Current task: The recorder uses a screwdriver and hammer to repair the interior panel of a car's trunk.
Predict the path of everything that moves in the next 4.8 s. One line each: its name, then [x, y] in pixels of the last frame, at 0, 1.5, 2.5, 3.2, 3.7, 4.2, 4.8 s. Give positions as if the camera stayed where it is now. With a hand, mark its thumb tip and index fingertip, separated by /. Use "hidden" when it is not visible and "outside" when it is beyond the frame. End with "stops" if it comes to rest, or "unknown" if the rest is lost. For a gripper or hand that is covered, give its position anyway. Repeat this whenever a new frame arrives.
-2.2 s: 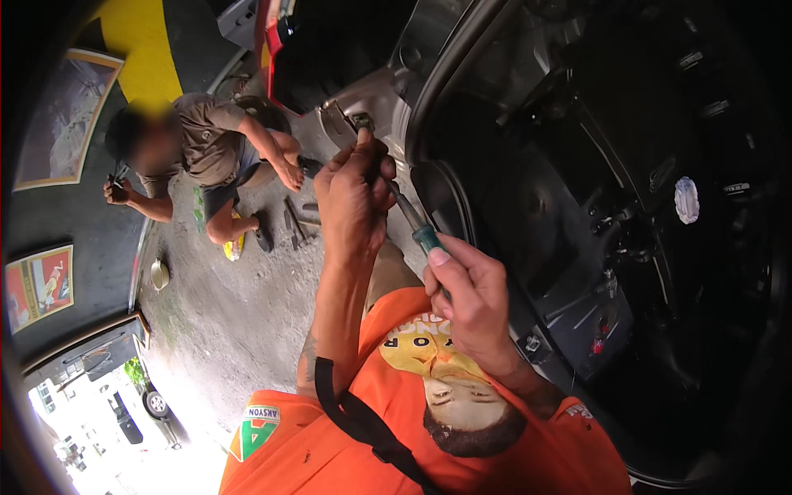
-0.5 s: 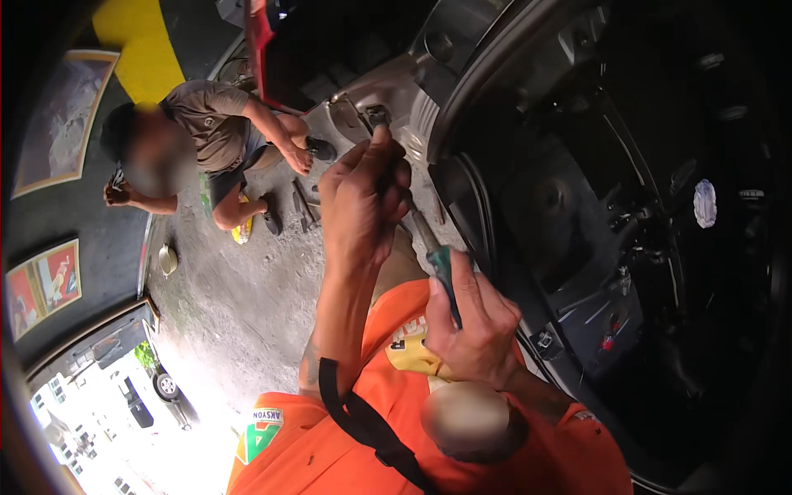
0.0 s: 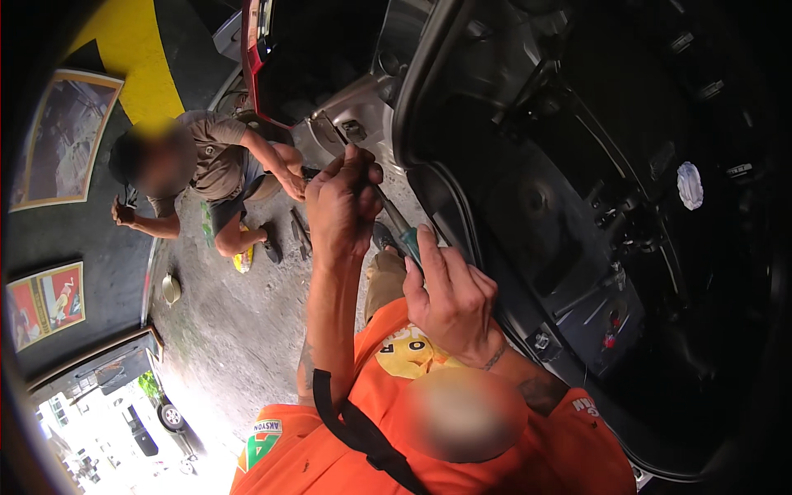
left hand: [350, 144]/[367, 158] [362, 151]/[384, 169] [357, 152]/[381, 170] [357, 144]/[379, 162] stops
right hand: [417, 262]/[423, 229] [423, 266]/[432, 233] [417, 259]/[418, 238] [425, 266]/[431, 230] [417, 259]/[411, 250] [425, 252]/[401, 265] [424, 252]/[400, 245]

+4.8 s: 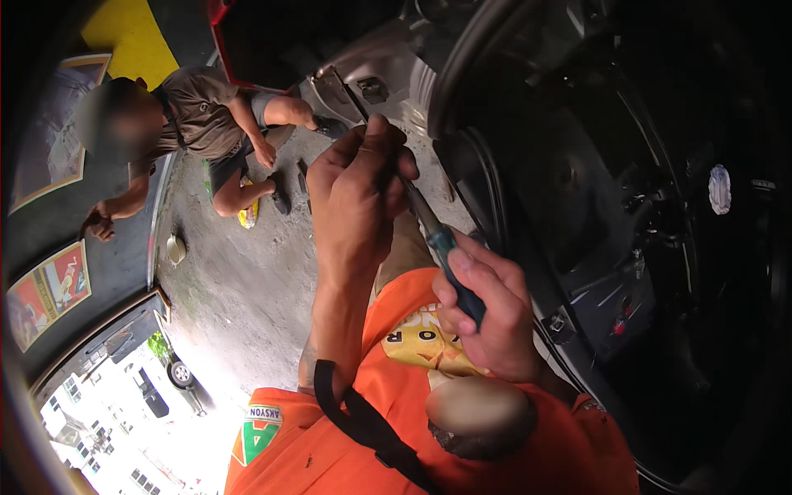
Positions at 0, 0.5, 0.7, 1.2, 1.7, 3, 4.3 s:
teal-handled screwdriver: [415, 198] [418, 195] [421, 190] [421, 194] [420, 192] [419, 183] [418, 181]
left hand: [374, 119]/[403, 143] [376, 120]/[402, 132] [383, 120]/[403, 128] [382, 119]/[402, 129] [385, 115]/[400, 124] [377, 104]/[391, 116] [366, 97]/[372, 92]
right hand: [458, 259]/[427, 241] [462, 262]/[450, 238] [457, 259]/[469, 240] [454, 267]/[465, 247] [459, 256]/[461, 254] [457, 246]/[433, 258] [445, 251]/[463, 227]

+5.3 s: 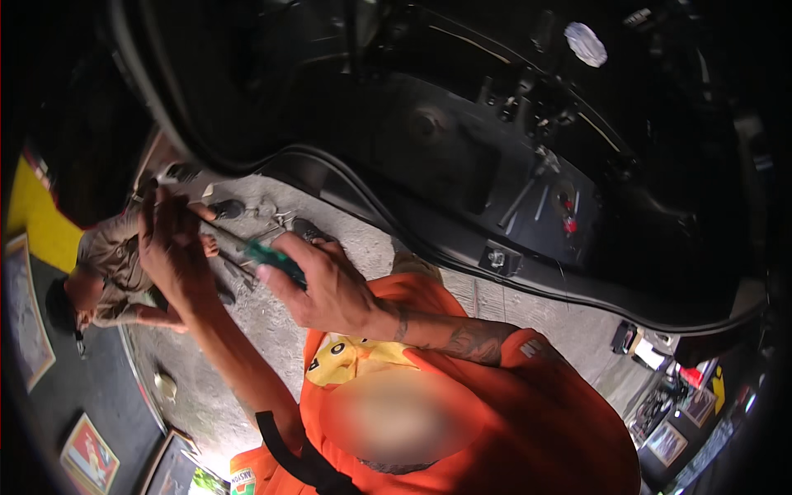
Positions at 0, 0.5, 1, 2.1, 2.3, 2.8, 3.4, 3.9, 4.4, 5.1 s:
teal-handled screwdriver: [226, 236] [221, 238] [241, 215] hidden hidden hidden hidden hidden [256, 201] [237, 210]
left hand: [164, 196]/[159, 181] [161, 200]/[156, 182] [167, 190]/[176, 179] [398, 272]/[390, 258] [385, 264]/[378, 254] [412, 253]/[399, 244] [384, 261]/[375, 256] [318, 208]/[314, 203] [197, 176]/[206, 155] [187, 173]/[194, 151]
right hand: [267, 271]/[274, 261] [266, 282]/[273, 248] [289, 260]/[289, 247] [473, 190]/[475, 176] [470, 191]/[473, 172] [462, 143]/[464, 150] [444, 156]/[446, 145] [471, 202]/[470, 187] [328, 249]/[328, 233] [289, 261]/[286, 261]

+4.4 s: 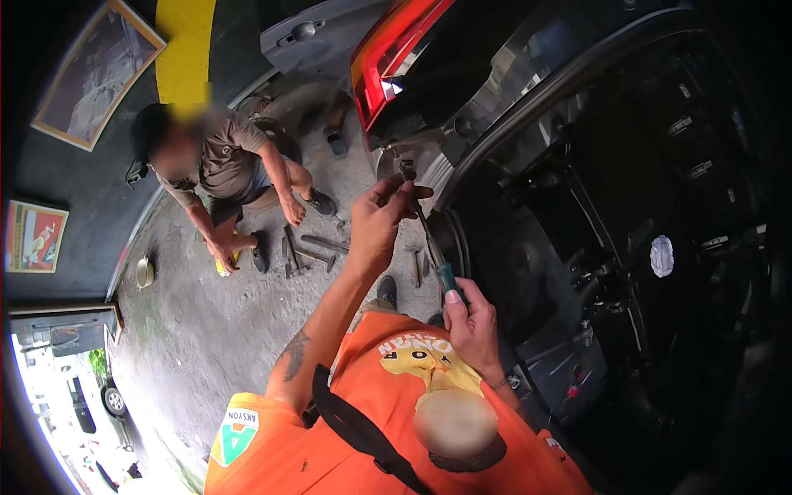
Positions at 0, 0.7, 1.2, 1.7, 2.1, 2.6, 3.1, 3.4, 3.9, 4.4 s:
left hand: [410, 186]/[413, 176] [401, 178]/[406, 166] [422, 184]/[422, 189] [414, 183]/[420, 187] [413, 185]/[422, 190] [413, 189]/[418, 196] [415, 190]/[415, 190] [415, 190]/[414, 190] [414, 189]/[415, 195] [414, 181]/[423, 191]
right hand: [450, 296]/[450, 287] [433, 285]/[421, 284] [452, 287]/[442, 267] [444, 298]/[450, 269] [442, 296]/[451, 270] [446, 287]/[455, 275] [443, 281]/[451, 279] [441, 292]/[440, 279] [439, 298]/[446, 273] [453, 293]/[462, 257]

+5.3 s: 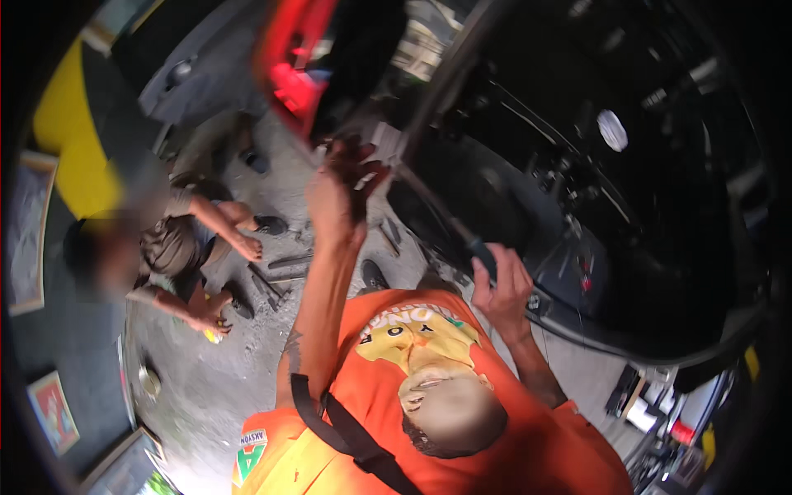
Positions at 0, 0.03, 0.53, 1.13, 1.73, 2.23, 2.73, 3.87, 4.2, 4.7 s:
teal-handled screwdriver: [448, 219] [476, 218] [517, 217] [497, 217] [469, 226] [468, 227] hidden hidden hidden hidden
left hand: [348, 147]/[358, 137] [344, 145]/[355, 136] [305, 145]/[332, 129] [252, 162]/[256, 146] [216, 182]/[223, 169] [228, 178]/[220, 168] [246, 146]/[247, 144] [245, 139]/[263, 134] [247, 137]/[258, 136] [264, 185]/[274, 180]
right hand: [483, 258]/[493, 240] [494, 255]/[506, 242] [509, 254]/[514, 246] [487, 236]/[491, 224] [475, 204]/[480, 200] [488, 226]/[493, 218] [439, 225]/[437, 222] [496, 235]/[498, 229] [485, 235]/[487, 234] [501, 259]/[504, 245]

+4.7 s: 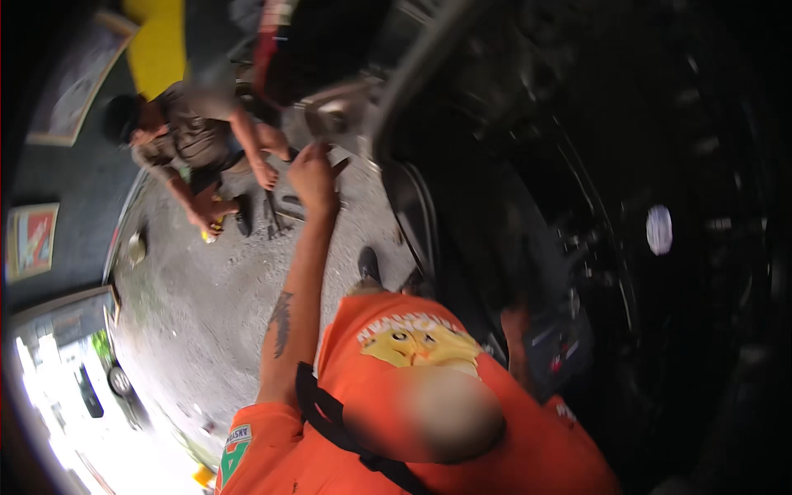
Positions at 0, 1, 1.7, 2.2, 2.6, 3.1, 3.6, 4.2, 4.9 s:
small metal screw: hidden [476, 247] [451, 263] [442, 254] [444, 272] [425, 279] [414, 281] [389, 231] [348, 150]
left hand: [329, 148]/[340, 148] [471, 256]/[468, 251] [441, 240]/[439, 243] [442, 243]/[439, 249] [444, 257]/[449, 268] [416, 271]/[422, 280] [406, 276]/[410, 277] [321, 176]/[330, 174] [327, 143]/[340, 145]
right hand: [510, 309]/[519, 298] [488, 245]/[488, 239] [458, 252]/[458, 252] [449, 265]/[448, 263] [461, 273]/[455, 266] [438, 282]/[442, 274] [461, 268]/[465, 265] [502, 286]/[507, 276] [434, 282]/[445, 255]

